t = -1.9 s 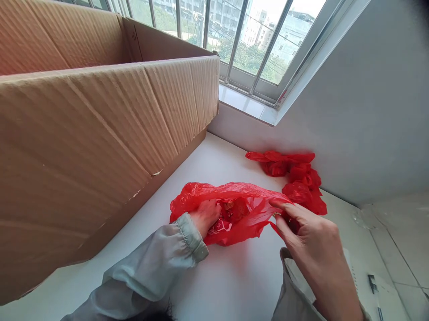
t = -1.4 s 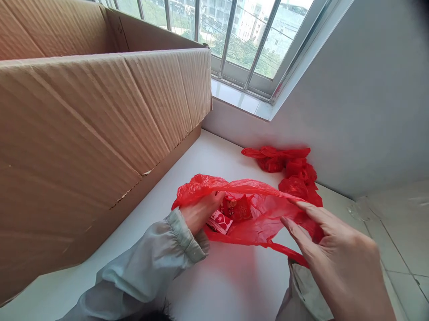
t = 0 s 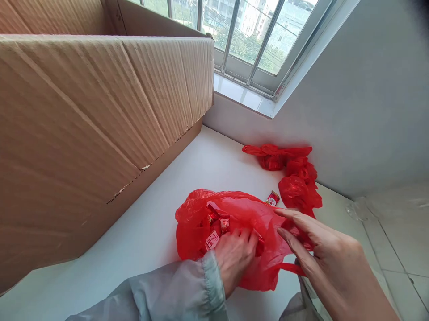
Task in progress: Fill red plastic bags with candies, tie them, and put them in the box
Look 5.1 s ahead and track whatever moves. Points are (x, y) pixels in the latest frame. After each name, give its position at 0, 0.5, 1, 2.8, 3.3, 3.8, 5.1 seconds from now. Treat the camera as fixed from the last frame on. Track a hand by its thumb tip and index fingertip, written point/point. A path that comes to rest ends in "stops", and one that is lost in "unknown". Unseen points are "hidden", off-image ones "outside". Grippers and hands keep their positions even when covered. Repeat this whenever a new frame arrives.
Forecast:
red plastic bag of candies: (231, 236) (242, 217) (231, 210) (240, 208) (235, 208) (234, 208) (226, 200)
left hand: (240, 248)/(252, 239) (235, 220)/(245, 213) (243, 219)/(251, 219) (231, 219)/(246, 206) unknown
right hand: (285, 228)/(273, 213) (308, 211)/(299, 198) (253, 223)/(235, 216) (268, 210)/(265, 200) (242, 210)/(233, 205) (249, 212)/(240, 215) (307, 199)/(297, 200)

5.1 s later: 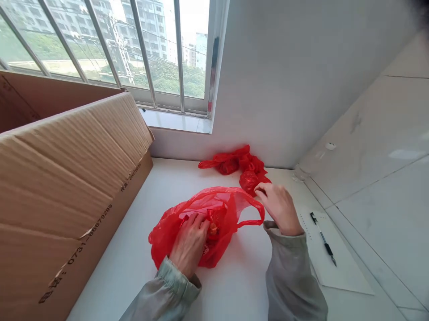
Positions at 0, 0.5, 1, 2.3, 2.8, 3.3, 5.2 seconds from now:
red plastic bag of candies: (200, 225) (202, 232) (206, 235) (205, 235) (200, 240) stops
left hand: (202, 232)/(210, 226) (202, 264)/(201, 222) (239, 315)/(239, 254) (169, 243)/(177, 249) (159, 233)/(142, 243) (144, 290)/(165, 231) (177, 254)/(173, 231)

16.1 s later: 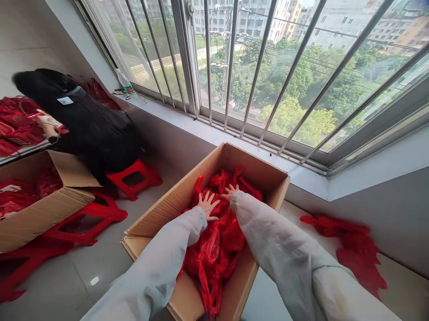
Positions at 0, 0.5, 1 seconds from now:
left hand: (215, 210)/(217, 200) (222, 210)/(224, 198) (226, 231)/(234, 219)
right hand: (225, 200)/(224, 194) (229, 191)/(231, 187) (261, 213)/(256, 215)

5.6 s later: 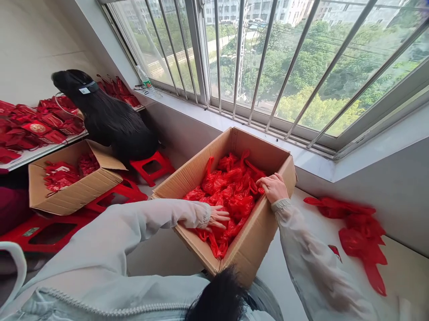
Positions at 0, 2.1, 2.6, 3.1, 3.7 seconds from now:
small tied red plastic bag: (362, 245) (362, 245) (368, 234) (338, 233) (304, 232)
large cardboard box: (227, 203) hidden hidden (232, 190) (232, 190)
right hand: (262, 182)/(256, 186) (258, 211)/(268, 185) (380, 231)/(379, 228) unknown

